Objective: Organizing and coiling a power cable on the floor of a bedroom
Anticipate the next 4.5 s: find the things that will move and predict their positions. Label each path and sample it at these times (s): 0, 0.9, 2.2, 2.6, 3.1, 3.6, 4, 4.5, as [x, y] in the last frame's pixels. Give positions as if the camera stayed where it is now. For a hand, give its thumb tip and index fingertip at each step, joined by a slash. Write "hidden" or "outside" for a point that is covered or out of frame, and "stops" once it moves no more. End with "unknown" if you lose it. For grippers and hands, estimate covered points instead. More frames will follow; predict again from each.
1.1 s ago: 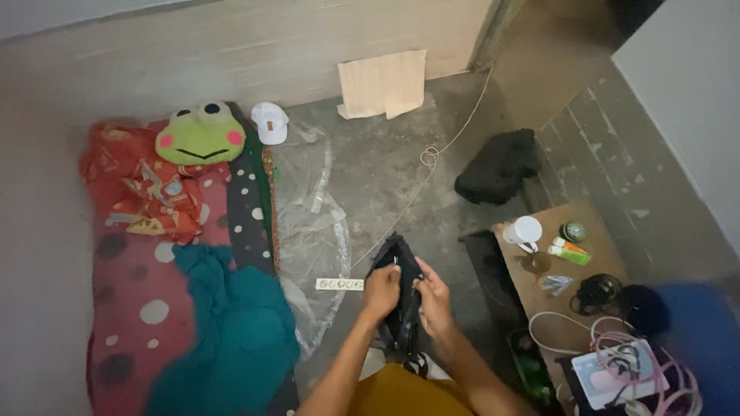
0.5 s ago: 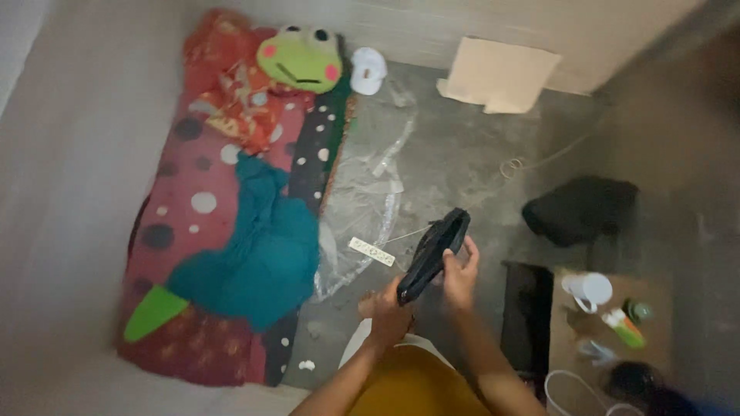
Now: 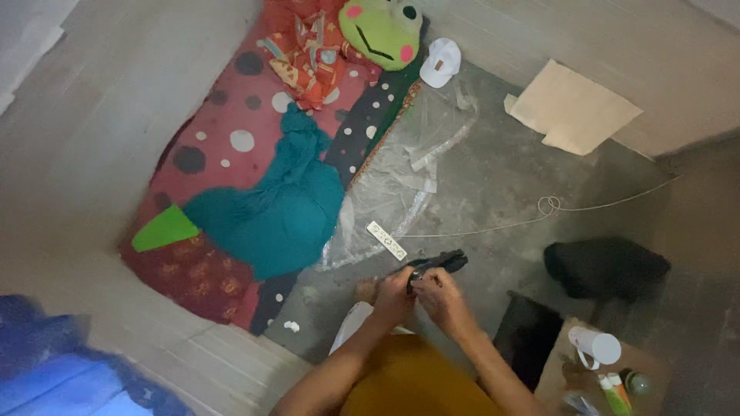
black zip pouch with strap: [430, 267] [453, 279] [437, 272] [432, 223] [450, 99] [420, 82] [400, 98] [396, 79]
small green lighter: [410, 111] [410, 111] [410, 111] [410, 111] [410, 111] [410, 111] [407, 99] [402, 79]
left hand: [419, 286]/[415, 280] [428, 297]/[436, 275] [414, 271]/[439, 267] [420, 221]/[422, 208] [440, 103]/[454, 92] [402, 95]/[412, 84] [384, 108]/[395, 98] [387, 87]/[395, 76]
right hand: [419, 296]/[417, 282] [446, 287]/[448, 284] [449, 270]/[449, 269] [447, 217]/[441, 224] [461, 107]/[456, 111] [423, 94]/[425, 101] [410, 123]/[415, 121] [410, 80]/[410, 80]

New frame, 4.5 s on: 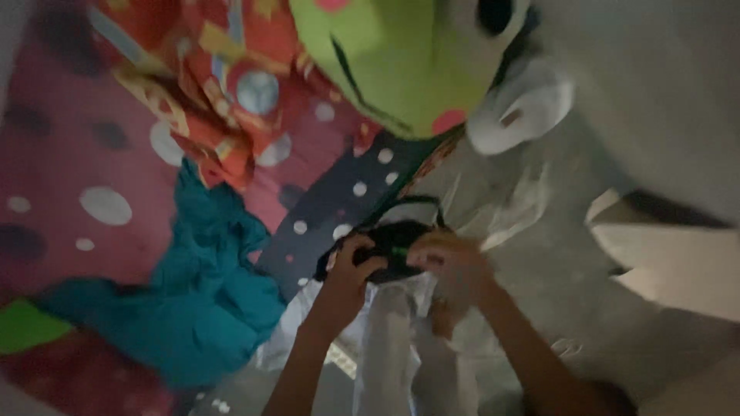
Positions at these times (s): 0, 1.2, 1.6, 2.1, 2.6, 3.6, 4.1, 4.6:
black zip pouch with strap: [387, 252] [567, 323] [524, 371] outside outside [484, 283] [480, 363] outside
white baseball cap: [520, 106] [520, 106] [520, 106] [520, 106] [520, 106] [504, 114] [538, 311] [500, 389]
left hand: [358, 283]/[384, 266] [628, 351]/[587, 337] [570, 413]/[577, 393] outside outside [510, 345]/[485, 339] [503, 408]/[482, 415] outside
right hand: [417, 260]/[418, 257] [597, 334]/[600, 320] [551, 369]/[549, 354] outside [511, 353]/[524, 343] [543, 174]/[554, 152] [586, 292]/[570, 268] [487, 343]/[470, 341]

